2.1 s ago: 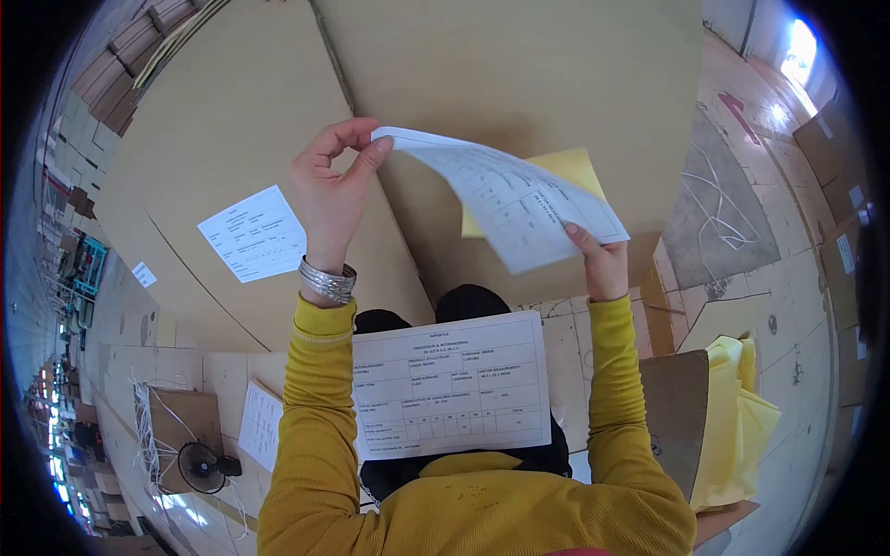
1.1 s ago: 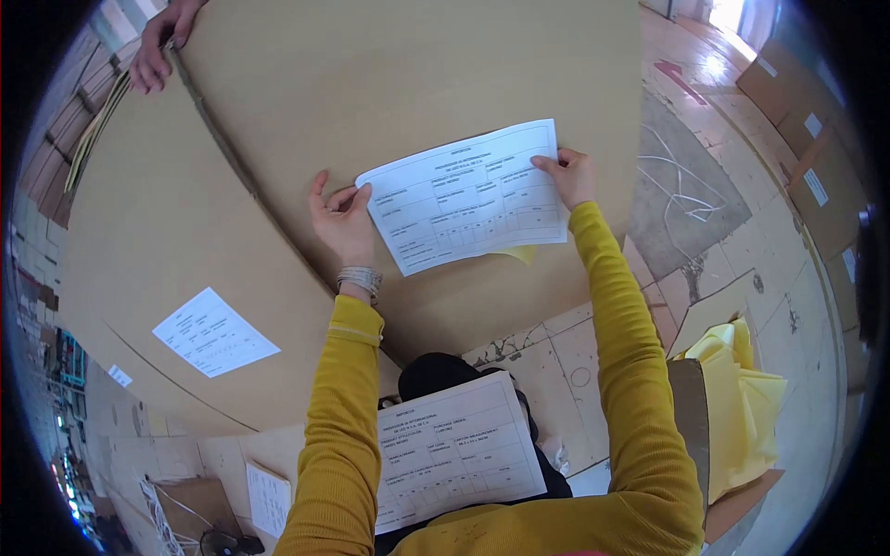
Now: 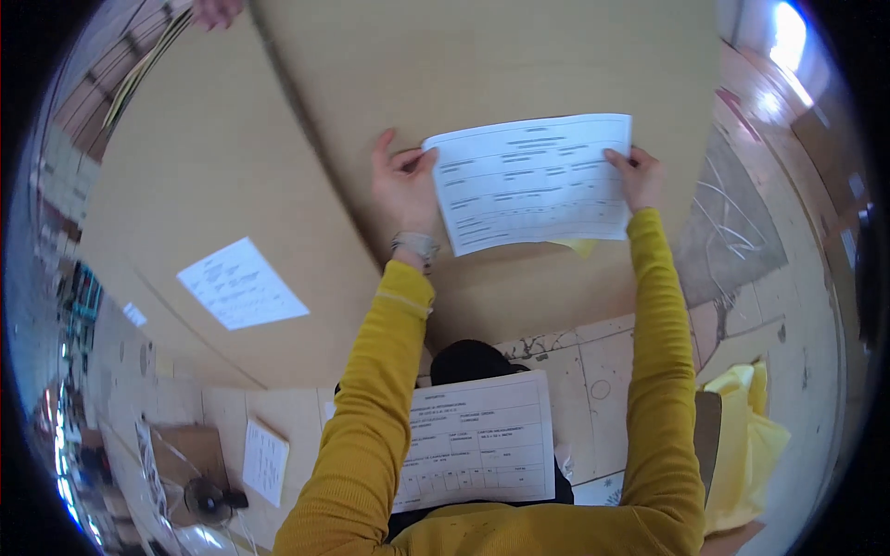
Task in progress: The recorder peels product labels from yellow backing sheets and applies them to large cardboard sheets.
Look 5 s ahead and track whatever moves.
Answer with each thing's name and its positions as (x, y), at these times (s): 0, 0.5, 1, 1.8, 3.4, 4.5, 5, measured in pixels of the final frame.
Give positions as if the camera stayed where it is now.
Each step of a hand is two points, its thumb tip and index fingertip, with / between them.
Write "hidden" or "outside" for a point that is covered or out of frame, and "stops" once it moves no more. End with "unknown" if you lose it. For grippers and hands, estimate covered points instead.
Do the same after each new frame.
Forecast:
crumpled white cloth: (565, 467) (565, 467) (565, 467) (565, 467) (602, 365) (634, 148) (664, 189)
left hand: (435, 152)/(393, 133) (430, 152)/(389, 133) (434, 153)/(396, 134) (501, 215)/(512, 175) (474, 363)/(461, 335) (454, 371)/(449, 337) (424, 381)/(427, 351)
right hand: (607, 153)/(619, 159) (602, 152)/(612, 158) (606, 151)/(615, 155) (647, 161)/(645, 164) (627, 360)/(628, 346) (632, 154)/(656, 146) (663, 184)/(681, 189)

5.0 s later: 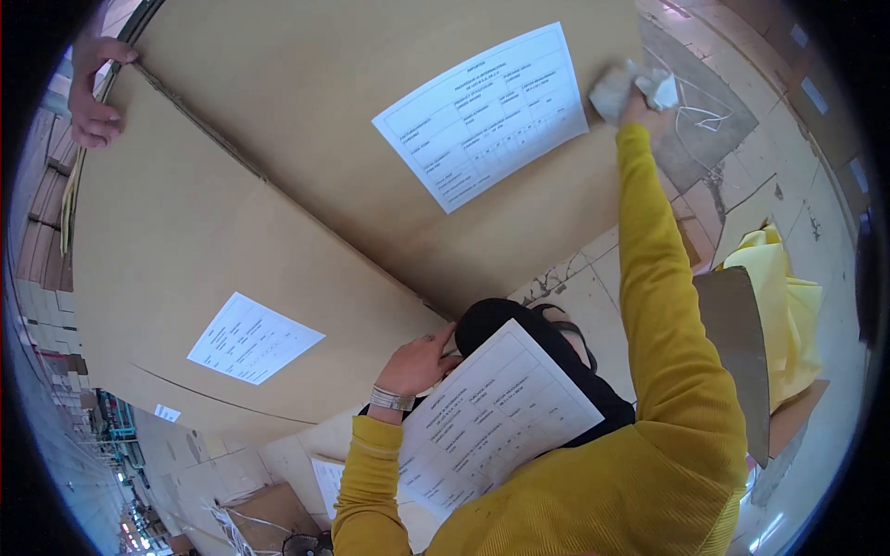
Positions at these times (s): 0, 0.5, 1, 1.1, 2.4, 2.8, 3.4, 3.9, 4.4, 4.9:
crumpled white cloth: (630, 92) (607, 128) (598, 161) (618, 176) (534, 119) (393, 169) (581, 182) (444, 303) (442, 299) (445, 281)
large cardboard sheet: (389, 97) (389, 97) (389, 97) (389, 97) (389, 97) (389, 97) (389, 97) (417, 78) (390, 108) (399, 102)
left hand: (456, 361)/(448, 329) (461, 359)/(466, 319) (455, 358)/(453, 320) (449, 360)/(444, 323) (456, 361)/(450, 323) (462, 349)/(466, 312) (479, 304)/(446, 246) (409, 316)/(407, 292) (398, 310)/(407, 287) (416, 294)/(407, 259)
right hand: (624, 87)/(644, 87) (605, 131)/(621, 127) (602, 154)/(626, 154) (616, 163)/(637, 166) (538, 139)/(540, 121) (423, 169)/(411, 154) (574, 197)/(590, 175) (538, 134)/(588, 115) (521, 163)/(571, 132) (485, 93)/(559, 63)

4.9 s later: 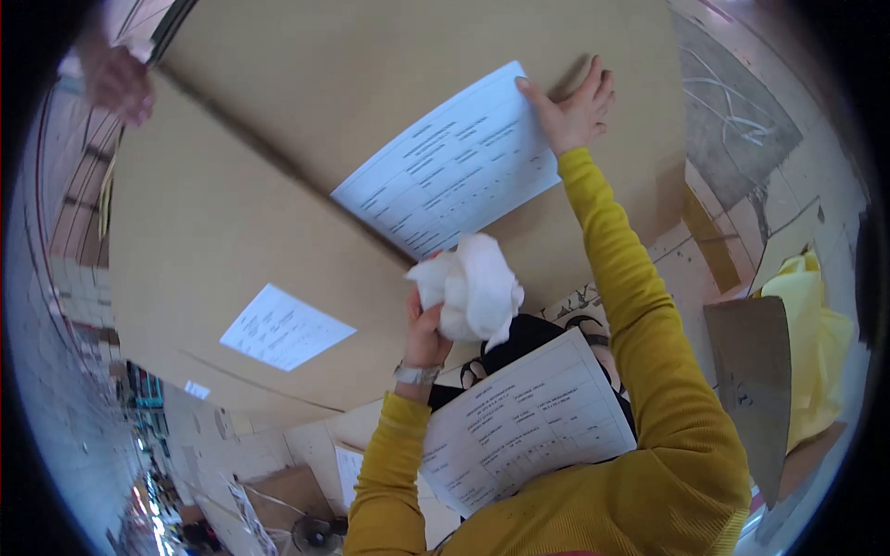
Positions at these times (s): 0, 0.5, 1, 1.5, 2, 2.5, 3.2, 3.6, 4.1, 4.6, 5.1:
crumpled white cloth: (469, 289) (555, 285) hidden hidden hidden (671, 394) stops
white printed product label: (526, 421) (526, 421) (533, 401) (538, 398) (509, 441) (453, 429) (455, 453) (453, 453) (449, 450) (452, 453) (482, 400)
large cardboard sheet: (431, 104) (472, 190) (472, 190) (472, 190) hidden hidden hidden hidden hidden hidden hidden
left hand: (443, 298)/(438, 262) (466, 329)/(452, 287) (450, 438)/(417, 422) (457, 426)/(423, 418) (410, 431)/(401, 427) (390, 388)/(382, 382) (417, 397)/(419, 388) (418, 393)/(418, 387) (411, 389)/(410, 384) (429, 405)/(420, 393) (398, 434)/(384, 448)
right hand: (519, 95)/(595, 64) (583, 270)/(597, 228) (682, 307)/(693, 286) (487, 383)/(468, 367) (443, 429)/(431, 423) (409, 370)/(401, 361) (429, 383)/(431, 383) (425, 386)/(431, 386) (426, 375)/(430, 377) (434, 395)/(439, 396) (461, 357)/(460, 359)

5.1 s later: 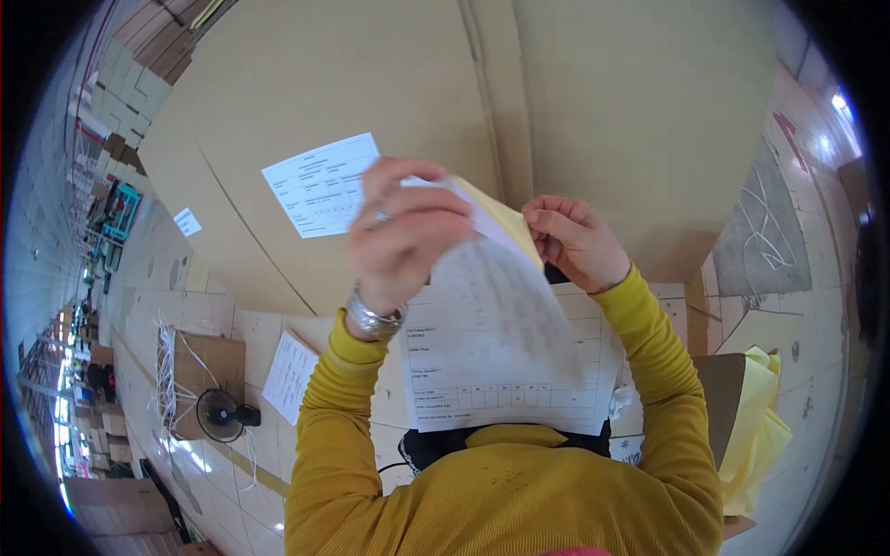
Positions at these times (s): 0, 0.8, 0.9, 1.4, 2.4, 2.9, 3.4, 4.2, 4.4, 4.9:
white printed product label: (501, 285) (585, 159) (610, 179) (611, 177) (630, 136) (632, 138) (629, 136) (634, 138) (628, 135) (631, 130)
yellow backing sheet: (503, 220) (642, 240) (629, 240) (567, 243) (650, 202) stops
left hand: (470, 235)/(472, 225) (461, 89)/(450, 81) (508, 90)/(497, 80) (508, 99)/(501, 85) (561, 95)/(536, 65) stops
right hand: (528, 216)/(522, 221) (677, 228)/(671, 220) (677, 227)/(659, 218) (662, 241)/(653, 220) (688, 152)/(693, 157) stops

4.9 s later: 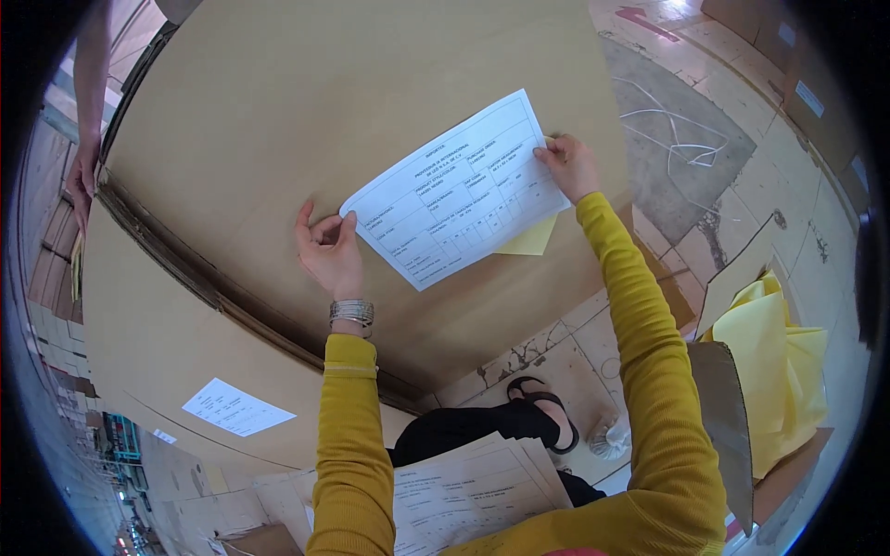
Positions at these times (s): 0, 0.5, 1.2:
yellow backing sheet: (530, 239) (538, 234) (728, 242)
left hand: (353, 214)/(313, 200) (359, 214)/(321, 196) (469, 216)/(474, 174)
right hand: (538, 151)/(547, 152) (546, 145)/(554, 144) (803, 270)/(801, 261)

